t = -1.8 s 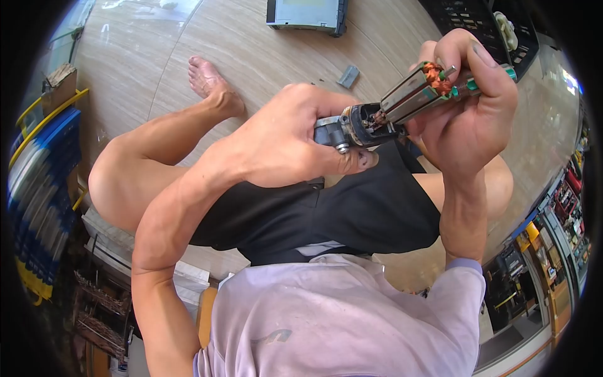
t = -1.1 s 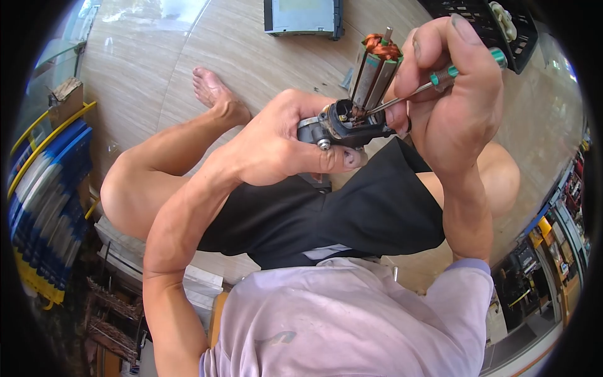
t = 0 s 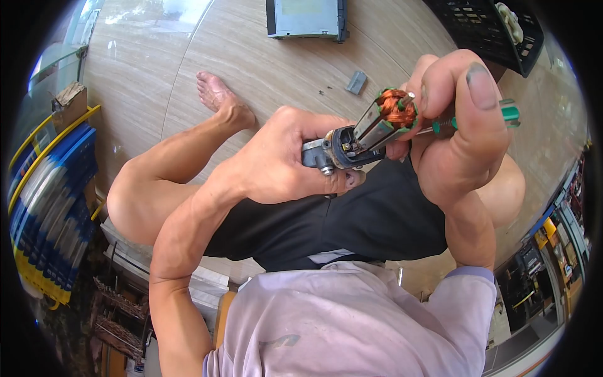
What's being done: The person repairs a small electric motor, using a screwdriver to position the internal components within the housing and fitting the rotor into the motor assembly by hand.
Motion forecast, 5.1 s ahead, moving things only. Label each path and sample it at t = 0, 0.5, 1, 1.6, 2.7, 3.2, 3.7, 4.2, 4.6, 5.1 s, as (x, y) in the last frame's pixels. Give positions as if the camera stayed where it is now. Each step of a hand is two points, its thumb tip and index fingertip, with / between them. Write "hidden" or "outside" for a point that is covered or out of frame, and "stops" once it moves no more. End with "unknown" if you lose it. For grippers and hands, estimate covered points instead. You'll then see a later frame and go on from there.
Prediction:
black motor gearbox housing: (339, 151) (335, 151) (334, 152) (335, 151) (337, 144) (335, 144) (329, 144) (334, 147) stops
green-handled screwdriver: (445, 124) (441, 125) (435, 132) (437, 141) (436, 169) (422, 157) (432, 167) (480, 174) (427, 144) (421, 142)
left hand: (348, 183)/(365, 158) (349, 181)/(367, 145) (347, 183)/(364, 152) (343, 180)/(369, 149) (340, 169)/(364, 136) (341, 167)/(362, 136) (338, 170)/(359, 142) (342, 171)/(363, 138) stops
right hand: (512, 63)/(445, 95) (475, 64)/(426, 104) (471, 74)/(419, 112) (471, 103)/(419, 116) (470, 221)/(421, 149) (456, 181)/(417, 137) (462, 213)/(419, 146) (449, 155)/(414, 134) (465, 122)/(420, 125) (454, 102)/(415, 117)

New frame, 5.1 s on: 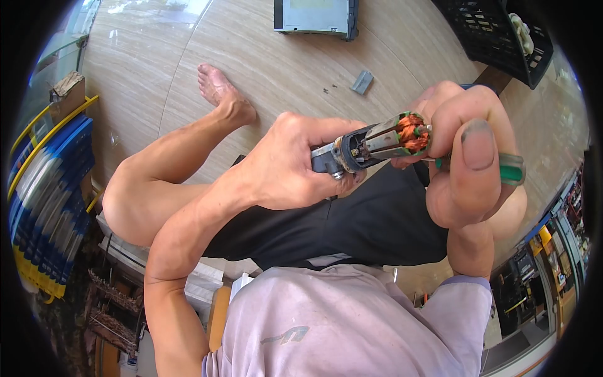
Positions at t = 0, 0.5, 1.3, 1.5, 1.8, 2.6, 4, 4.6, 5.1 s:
black motor gearbox housing: (343, 155) (342, 152) (342, 152) (341, 148) (346, 128) (351, 141) (355, 148) (364, 156) (365, 157)
rotor with copper windings: (398, 138) (394, 125) (387, 139) (381, 133) (373, 143) (378, 180) (379, 193) (388, 200) (392, 205)
green-handled screwdriver: (443, 163) (496, 142) (488, 160) (479, 156) (466, 192) (444, 265) (450, 245) (450, 236) (431, 188)
left hand: (348, 179)/(372, 142) (357, 180)/(362, 156) (349, 180)/(357, 153) (351, 183)/(366, 139) (367, 187)/(357, 105) (386, 234)/(339, 155) (378, 250)/(352, 135) (378, 260)/(360, 135) (382, 264)/(352, 149)
right hand: (485, 129)/(435, 133) (452, 97)/(417, 83) (426, 115)/(419, 105) (419, 113)/(414, 102) (404, 135)/(409, 120) (415, 250)/(413, 190) (401, 220)/(403, 188) (394, 232)/(396, 190) (453, 169)/(415, 154)

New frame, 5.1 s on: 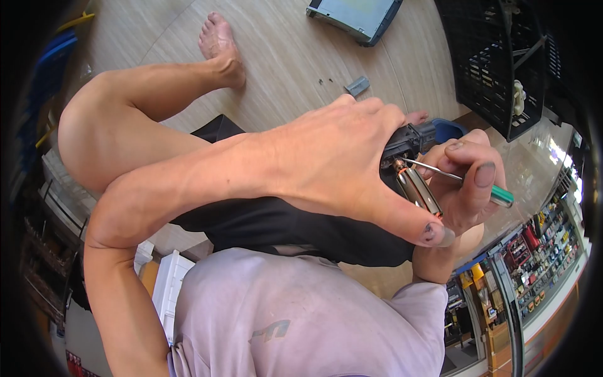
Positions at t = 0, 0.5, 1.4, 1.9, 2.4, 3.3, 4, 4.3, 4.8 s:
black motor gearbox housing: (404, 143) (400, 145) (401, 149) (400, 141) (400, 140) (408, 129) (403, 124) (400, 123) (397, 119)
rotor with copper windings: (418, 191) (414, 190) (416, 195) (416, 189) (416, 188) (421, 172) (416, 174) (412, 178) (410, 171)
green-handled screwdriver: (464, 181) (459, 171) (484, 197) (477, 209) (482, 207) (467, 229) (460, 225) (457, 225) (462, 220)
left hand: (416, 241)/(376, 136) (415, 240)/(373, 141) (397, 243)/(384, 154) (400, 241)/(385, 156) (415, 236)/(384, 146) (421, 234)/(387, 145) (404, 224)/(385, 151) (400, 221)/(389, 139) (401, 217)/(387, 129)
right hand: (488, 169)/(452, 153) (472, 150)/(456, 145) (454, 188)/(437, 163) (449, 214)/(431, 175) (457, 222)/(439, 174) (426, 216)/(436, 168) (431, 216)/(428, 163) (428, 218)/(424, 165) (431, 188)/(421, 144)

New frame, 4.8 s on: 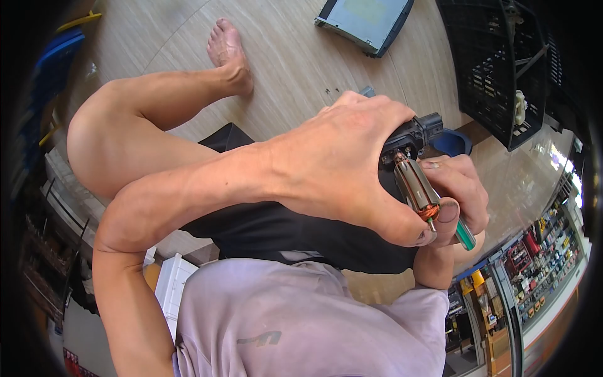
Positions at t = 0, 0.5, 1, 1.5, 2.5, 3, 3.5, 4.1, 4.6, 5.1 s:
black motor gearbox housing: (406, 139) (407, 135) (404, 141) (402, 146) (404, 147) (406, 145) (406, 145) (412, 143) (423, 158) (365, 178)
rotor with copper windings: (416, 188) (416, 186) (409, 191) (409, 192) (411, 197) (414, 191) (416, 187) (402, 156) (399, 149) (407, 138)
green-handled screwdriver: (463, 233) (474, 242) (441, 174) (466, 174) (474, 172) (462, 163) (464, 168) (454, 157) (473, 158) (466, 163)
left hand: (407, 230)/(395, 147) (401, 230)/(399, 138) (384, 228)/(401, 132) (386, 230)/(400, 140) (394, 238)/(411, 149) (408, 232)/(395, 159) (394, 233)/(407, 144) (413, 194)/(407, 145) (416, 189)/(405, 156) (420, 175)/(418, 161)
right hand: (436, 204)/(427, 162) (460, 215)/(433, 186) (494, 186)/(447, 180) (490, 154)/(444, 165) (515, 160)/(450, 161) (497, 150)/(441, 151) (495, 157)/(443, 156) (484, 117)/(431, 137) (513, 110)/(461, 146) (525, 156)/(446, 150)

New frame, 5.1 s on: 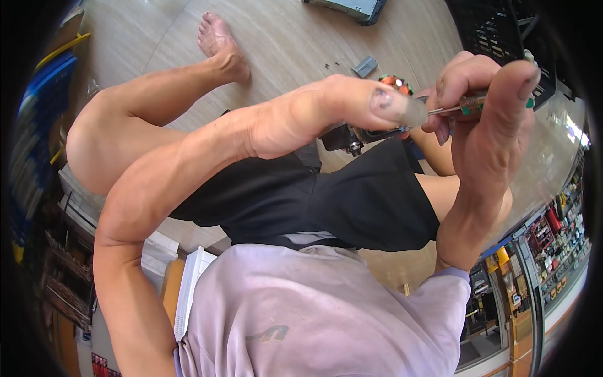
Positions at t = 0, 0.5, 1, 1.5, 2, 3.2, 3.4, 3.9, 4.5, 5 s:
black motor gearbox housing: (351, 138) (357, 121) (359, 102) (355, 105) (355, 105) (355, 108) (355, 111) (356, 114) (343, 146) (356, 128)
rotor with copper windings: (394, 86) (381, 61) (387, 34) (384, 41) (380, 40) (392, 48) (394, 46) (380, 91) (421, 102) (409, 91)
green-handled screwdriver: (470, 107) (502, 123) (505, 134) (498, 138) (478, 122) (474, 114) (482, 111) (468, 105) (451, 106) (443, 93)
left hand: (407, 119)/(417, 116) (393, 78)/(419, 117) (398, 47)/(408, 81) (400, 56)/(413, 84) (403, 53)/(409, 83) (413, 66)/(432, 101) (407, 56)/(418, 88) (398, 53)/(404, 95) (402, 120)/(377, 133) (373, 162)/(375, 137)
right hand: (541, 88)/(446, 97) (577, 150)/(485, 96) (562, 146)/(498, 103) (547, 204)/(470, 111) (513, 146)/(446, 92) (447, 91)/(407, 74) (456, 105)/(420, 66) (506, 88)/(452, 72) (398, 129)/(388, 76) (388, 92)/(396, 86)

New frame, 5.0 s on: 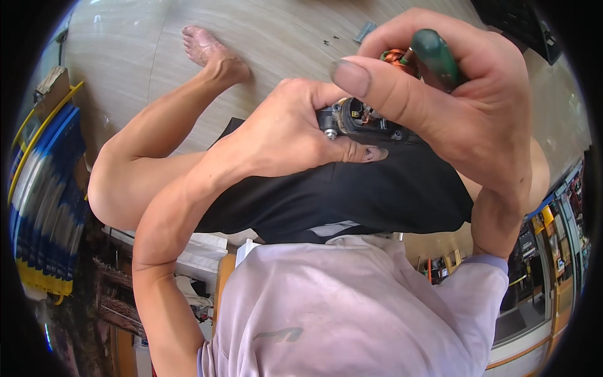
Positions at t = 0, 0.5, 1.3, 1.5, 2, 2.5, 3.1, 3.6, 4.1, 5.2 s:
black motor gearbox housing: (347, 119) (328, 123) (321, 117) (318, 108) (338, 106) (336, 95) (333, 96) (334, 97) (333, 93) (353, 96)
rotor with copper windings: (394, 62) (399, 91) (391, 82) (385, 84) (385, 88) (387, 74) (387, 82) (390, 84) (390, 76) (398, 90)
green-handled screwdriver: (433, 58) (431, 90) (424, 81) (423, 84) (510, 78) (457, 96) (468, 109) (480, 101) (478, 95) (516, 127)
left hand: (372, 155)/(373, 124) (359, 139)/(367, 107) (351, 129)/(356, 100) (345, 131)/(356, 96) (359, 127)/(366, 90) (353, 111)/(355, 74) (345, 108)/(348, 70) (342, 111)/(346, 66) (346, 109)/(348, 66) (335, 109)/(340, 73)
right hand: (353, 79)/(367, 64) (357, 98)/(378, 85) (348, 88)/(364, 81) (343, 105)/(358, 78) unknown

